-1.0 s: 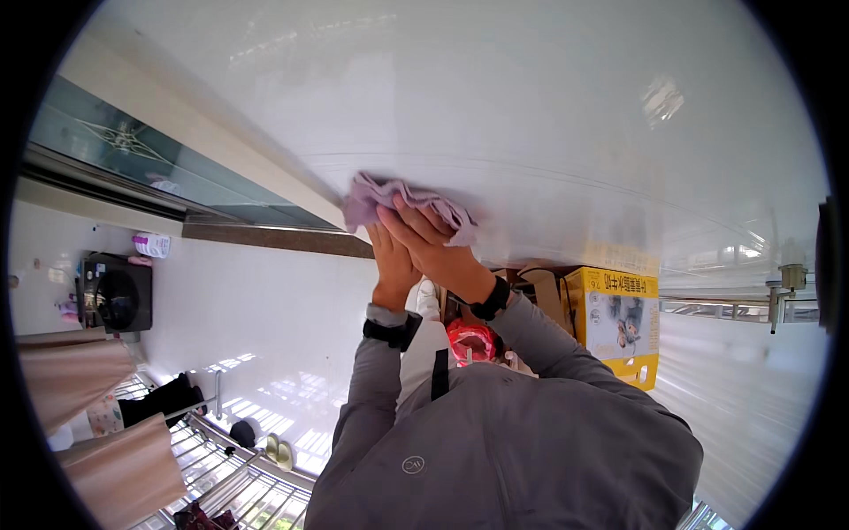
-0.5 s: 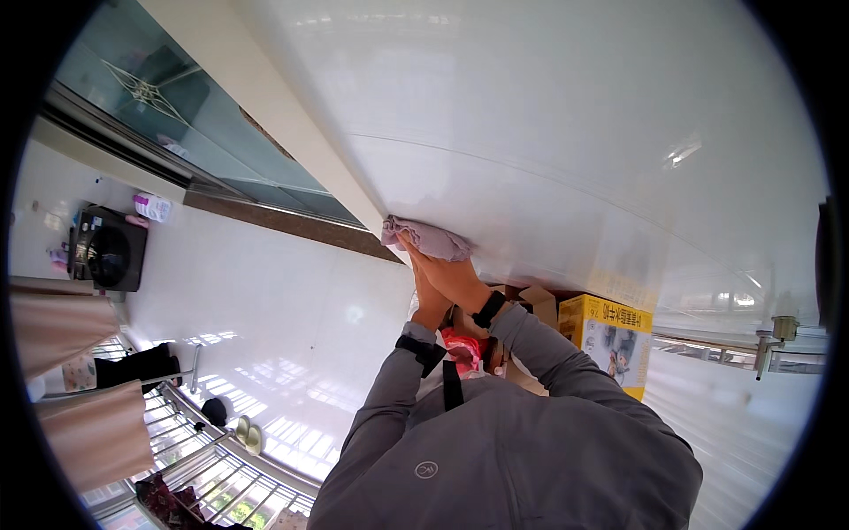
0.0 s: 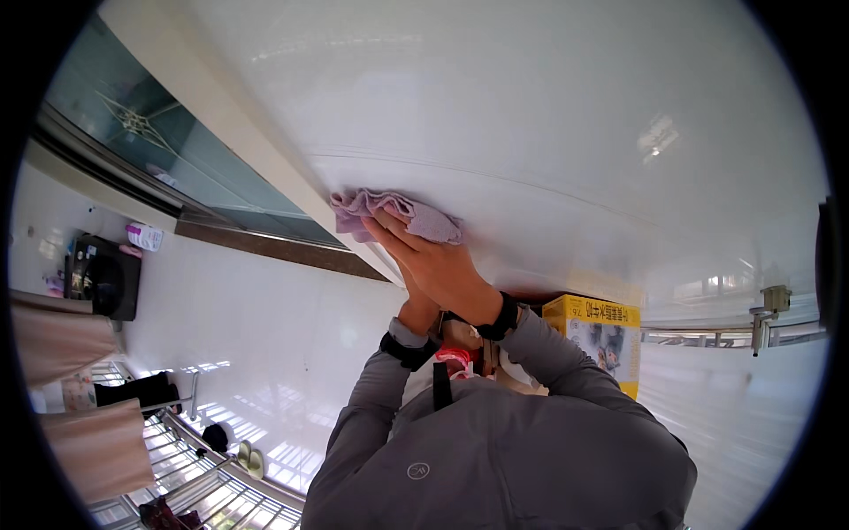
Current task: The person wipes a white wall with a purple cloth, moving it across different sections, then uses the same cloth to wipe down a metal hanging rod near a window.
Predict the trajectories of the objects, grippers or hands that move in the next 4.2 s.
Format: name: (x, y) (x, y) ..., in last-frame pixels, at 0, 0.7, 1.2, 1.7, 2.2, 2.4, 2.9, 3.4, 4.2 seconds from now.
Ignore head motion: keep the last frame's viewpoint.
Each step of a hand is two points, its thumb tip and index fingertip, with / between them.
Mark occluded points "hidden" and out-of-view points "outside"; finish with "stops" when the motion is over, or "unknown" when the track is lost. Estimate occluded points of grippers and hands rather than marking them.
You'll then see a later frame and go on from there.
purple cloth: (395, 216) (663, 229) (363, 137) (398, 16) (637, 202) (546, 248) (557, 269) (522, 368) outside
right hand: (399, 247)/(373, 219) (657, 253)/(692, 235) (313, 171)/(317, 126) (364, 89)/(341, 17) (621, 229)/(656, 207) (544, 270)/(570, 251) (582, 284)/(597, 284) (532, 404)/(542, 406) outside

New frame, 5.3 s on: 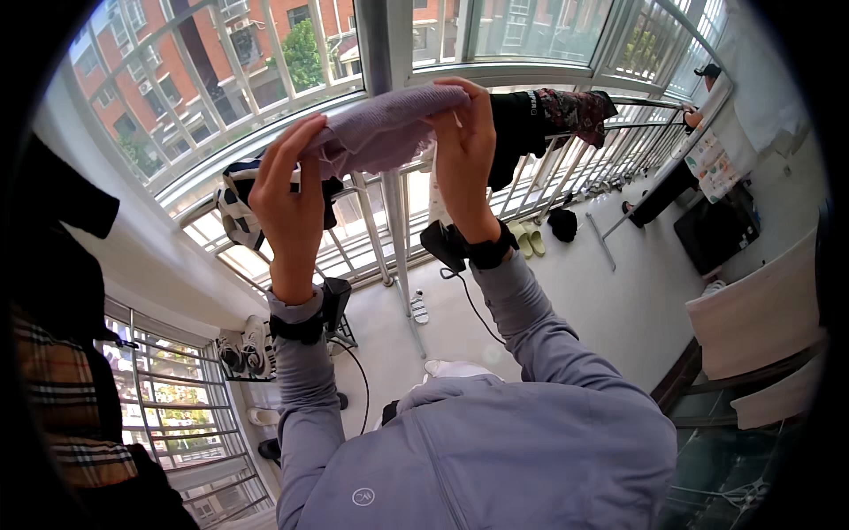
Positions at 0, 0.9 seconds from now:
purple cloth: (385, 127) (361, 88)
left hand: (314, 146)/(316, 119) (400, 132)/(338, 100)
right hand: (430, 106)/(440, 85) (341, 99)/(363, 61)

